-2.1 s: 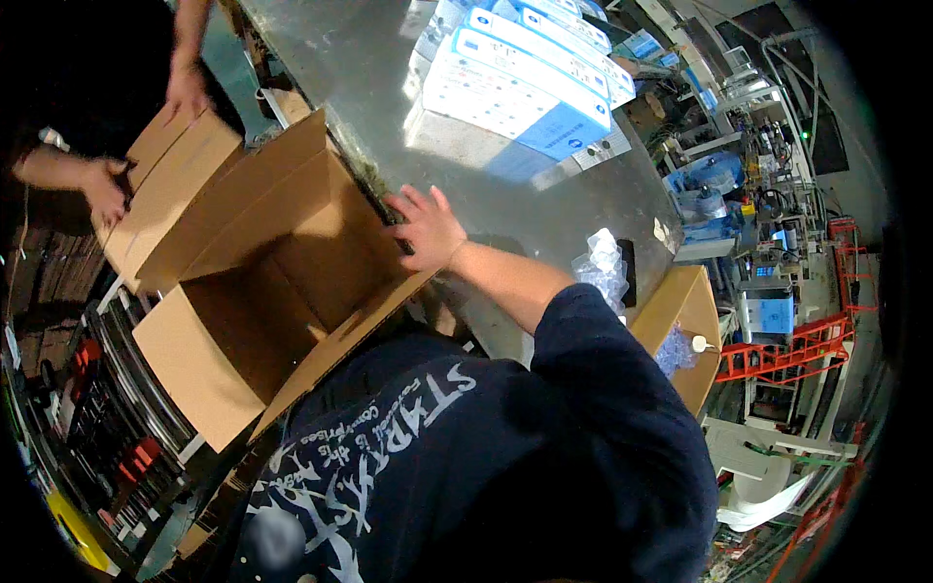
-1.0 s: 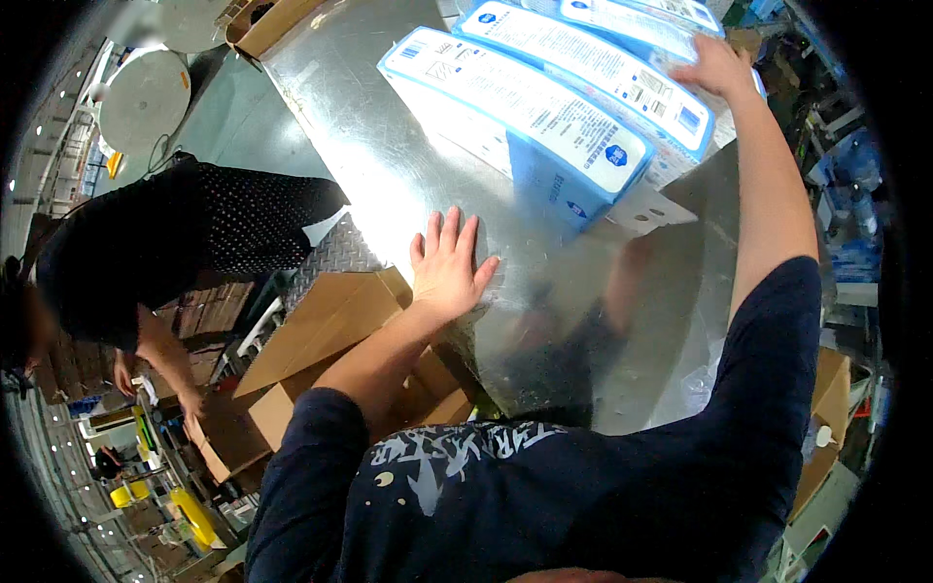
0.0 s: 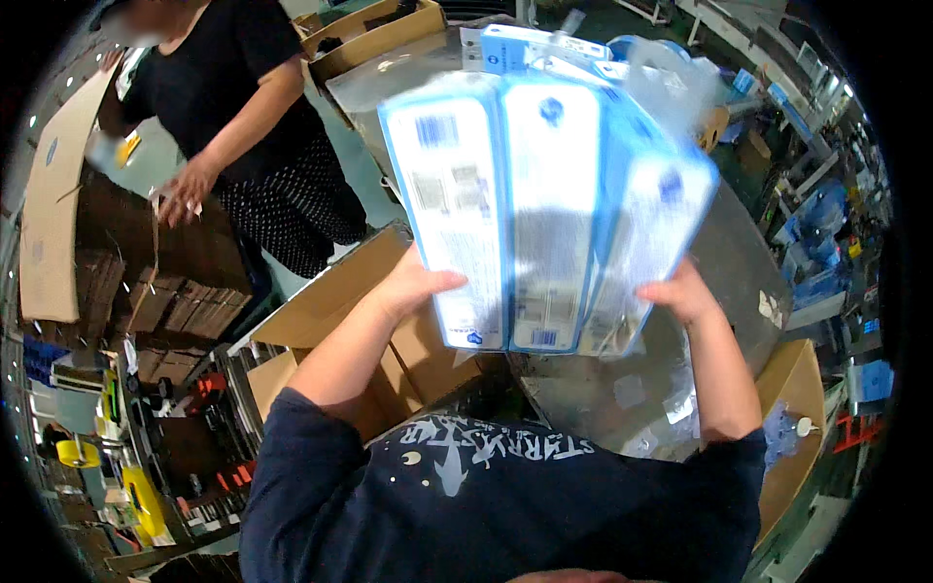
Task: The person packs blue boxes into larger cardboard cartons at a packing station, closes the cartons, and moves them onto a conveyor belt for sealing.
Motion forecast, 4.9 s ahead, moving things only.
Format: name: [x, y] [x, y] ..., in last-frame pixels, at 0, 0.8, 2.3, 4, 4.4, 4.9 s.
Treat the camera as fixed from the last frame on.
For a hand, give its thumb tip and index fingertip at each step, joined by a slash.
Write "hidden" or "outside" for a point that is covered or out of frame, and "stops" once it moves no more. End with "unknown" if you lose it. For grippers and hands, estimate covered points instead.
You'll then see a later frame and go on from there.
bunch of three blue-and-white boxes: [547, 211] [381, 400] [397, 384] [407, 389] [407, 389] hidden
bunch of three blue-and-white boxes: [547, 51] hidden [581, 136] [587, 176] [575, 289] [347, 355]
small clear plastic packet: [630, 391] [564, 412] hidden hidden hidden hidden
left hand: [463, 281]/[474, 241] [335, 363]/[337, 344] [384, 385]/[383, 383] [526, 202]/[503, 186] [471, 280]/[486, 290] [220, 350]/[236, 310]
right hand: [637, 294]/[632, 235] [550, 416]/[551, 393] [632, 142]/[633, 109] [613, 177]/[619, 133] [639, 262]/[616, 261] [512, 470]/[487, 445]

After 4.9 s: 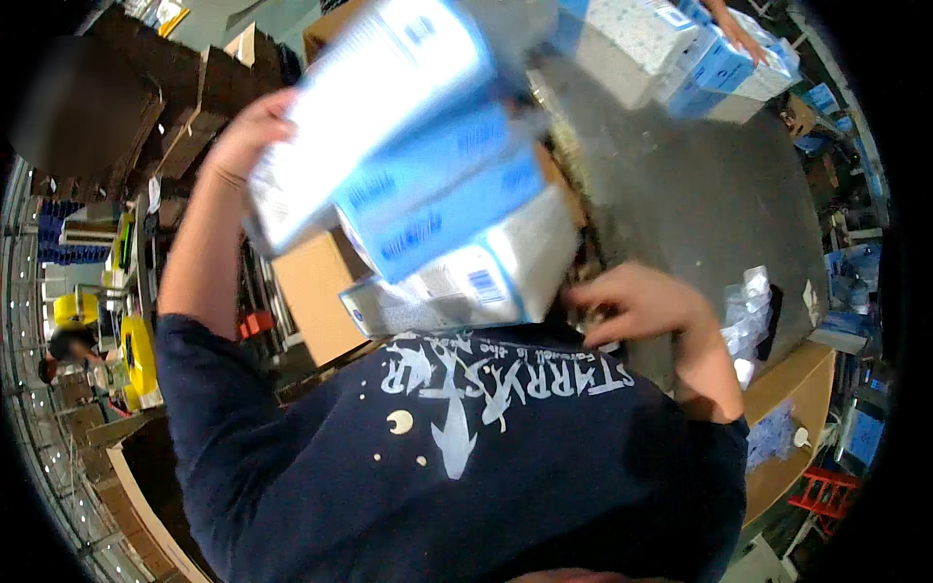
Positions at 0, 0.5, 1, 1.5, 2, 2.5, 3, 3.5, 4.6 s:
brown cardboard carton: [394, 270] [394, 270] [401, 261] [436, 242] [418, 239] [407, 230] [245, 256] [206, 266] [166, 342]
bunch of three blue-and-white boxes: [423, 182] [397, 260] [426, 258] [454, 243] [405, 218] hidden hidden hidden hidden
brown cardboard carton: hidden hidden hidden hidden [168, 532] [168, 532] [168, 532] [168, 532] [181, 548]
left hand: [285, 135]/[312, 103] [349, 266]/[347, 248] [310, 300]/[302, 274] [381, 370]/[390, 323] [402, 292]/[383, 249] [351, 234]/[350, 221] [255, 255]/[239, 234] [231, 264]/[219, 249] [152, 468]/[131, 456]
right hand: [593, 339]/[569, 305] [456, 248]/[466, 214] [471, 258]/[474, 207] [529, 199]/[550, 167] [491, 214]/[484, 221] [487, 200]/[493, 179] [294, 220]/[309, 206] [244, 233]/[256, 240] [522, 269]/[521, 257]

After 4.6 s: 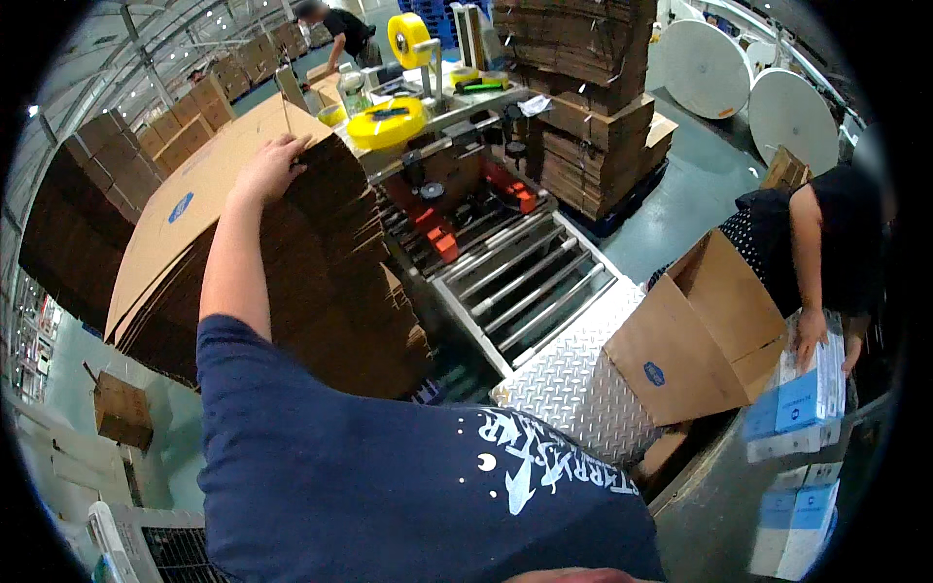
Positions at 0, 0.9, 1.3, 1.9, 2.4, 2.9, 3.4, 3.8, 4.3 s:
brown cardboard carton: [204, 197] [568, 266] [574, 311] [593, 311] [583, 330] [606, 345] [625, 417] [589, 386] [610, 404]
left hand: [301, 165]/[307, 136] [526, 115]/[519, 110] [584, 263]/[571, 206] [501, 331]/[548, 340] [545, 302]/[546, 268] [490, 261]/[499, 263] [542, 380]/[563, 373] [515, 332]/[528, 292] [563, 370]/[568, 367]
right hand: [572, 471]/[579, 465] [609, 482]/[620, 419] [636, 444]/[637, 416] [600, 407]/[619, 377] [603, 369]/[619, 349] [667, 440]/[666, 435] [687, 506]/[715, 482] [617, 474]/[633, 469] [781, 544]/[794, 553]

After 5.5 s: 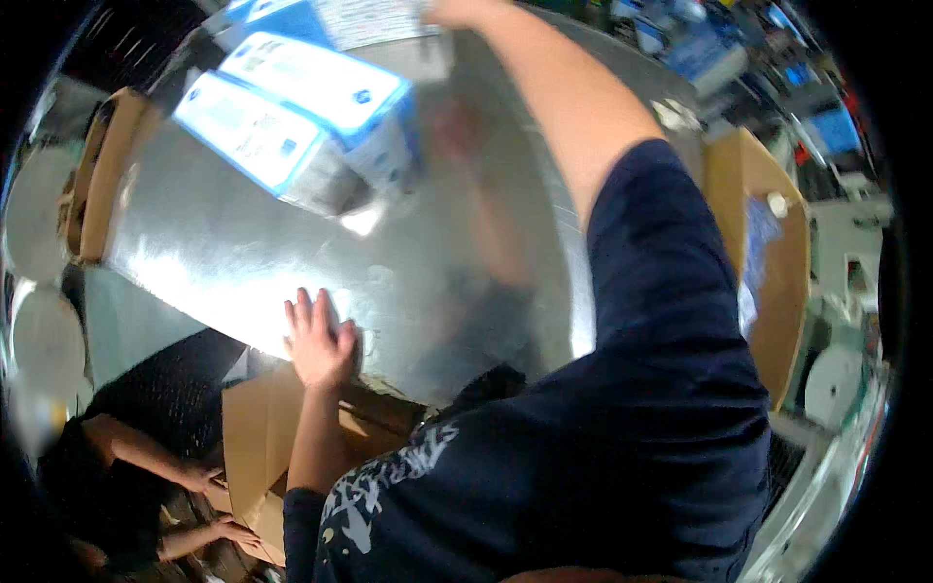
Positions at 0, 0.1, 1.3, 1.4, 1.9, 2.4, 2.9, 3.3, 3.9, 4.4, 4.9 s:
bunch of three blue-and-white boxes: [299, 102] [305, 100] [298, 211] [330, 280] [301, 330] outside [359, 445] [360, 482] [350, 459] [357, 483] [358, 470]
small clear plastic packet: hidden hidden hidden hidden hidden hidden hidden [622, 213] [603, 189] [428, 401] hidden
left hand: [346, 326]/[320, 294] [347, 329]/[320, 298] [240, 291]/[269, 278] [279, 341]/[291, 330] [321, 434]/[282, 366] outside [328, 443]/[309, 427] [380, 455]/[374, 429] [396, 482]/[385, 452] [393, 466]/[375, 440] [344, 441]/[344, 439]
right hand: [442, 10]/outside [438, 8]/outside [414, 189]/[360, 144] [436, 217]/[400, 158] [499, 297]/[450, 206] [414, 502]/[385, 472] [465, 475]/[442, 447] [628, 234]/[636, 203] [612, 174]/[616, 167] [420, 390]/[402, 371] [403, 409]/[399, 402]

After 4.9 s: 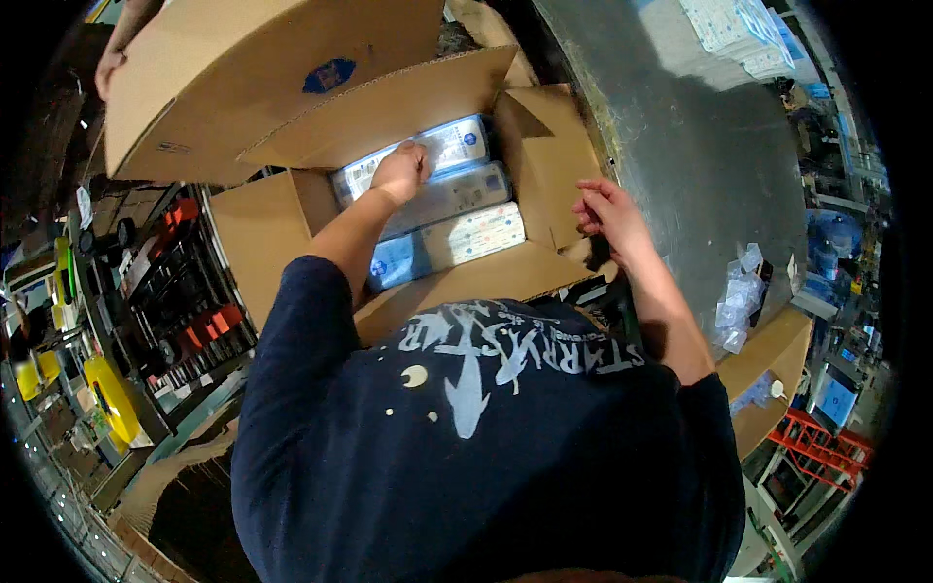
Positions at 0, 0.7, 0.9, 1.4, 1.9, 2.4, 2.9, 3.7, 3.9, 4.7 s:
brown cardboard carton: [415, 204] [415, 204] [415, 204] [415, 204] [415, 204] [415, 204] [415, 204] [415, 204] [415, 204] [384, 224]
bunch of three blue-and-white boxes: [430, 201] [448, 190] [448, 190] [448, 190] [448, 190] [448, 190] [448, 190] hidden hidden hidden
bunch of three blue-and-white boxes: [758, 29] [758, 29] [743, 12] [706, 7] [701, 9] outside [719, 135] [464, 194] [410, 219] [373, 237]
left hand: [423, 174]/[422, 172] [423, 184]/[421, 188] [424, 183]/[424, 190] [437, 194]/[424, 195] [392, 219]/[381, 211] outside [625, 100]/[614, 87] [422, 173]/[407, 123] [395, 177]/[373, 125] [286, 265]/[276, 250]
right hand: [584, 191]/[574, 186] [721, 31]/[729, 22] outside [727, 4]/[737, 3] [752, 34]/[761, 40] [706, 24]/[717, 7] [738, 178]/[715, 163] [563, 190]/[578, 145] [498, 231]/[523, 179] [447, 170]/[435, 135]

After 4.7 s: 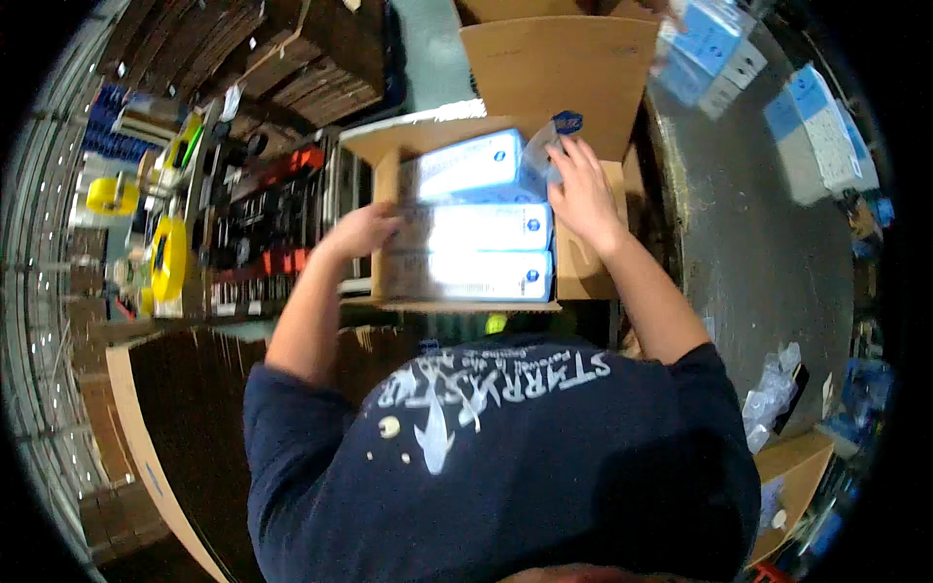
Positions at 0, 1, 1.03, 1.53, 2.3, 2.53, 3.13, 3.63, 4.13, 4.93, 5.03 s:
brown cardboard carton: [481, 216] [462, 224] [460, 229] [438, 185] [296, 186] [281, 190] [261, 198] [237, 236] [237, 236] hidden hidden
bunch of three blue-and-white boxes: [469, 219] [450, 189] [450, 189] hidden hidden hidden hidden hidden hidden hidden hidden
flat brown cardboard carton: [146, 452] [146, 452] [146, 452] [146, 452] [146, 452] [146, 452] [146, 452] [130, 499] [166, 492] hidden [434, 517]
left hand: [388, 220]/[382, 209] [438, 265]/[402, 206] [433, 263]/[396, 207] [384, 150]/[357, 136] [315, 173]/[290, 162] [301, 177]/[277, 168] [288, 204]/[258, 190] [149, 344]/[129, 329] [160, 445]/[137, 433] [22, 255]/[46, 237] [125, 167]/[150, 160]
right hand: [544, 186]/[542, 156] [482, 153]/[492, 142] [482, 168]/[493, 156] [511, 193]/[542, 194] [351, 155]/[375, 132] [327, 159]/[347, 131] [488, 280]/[493, 276] [557, 251]/[558, 243] [588, 299]/[586, 288] [543, 380]/[484, 264] [532, 393]/[476, 279]

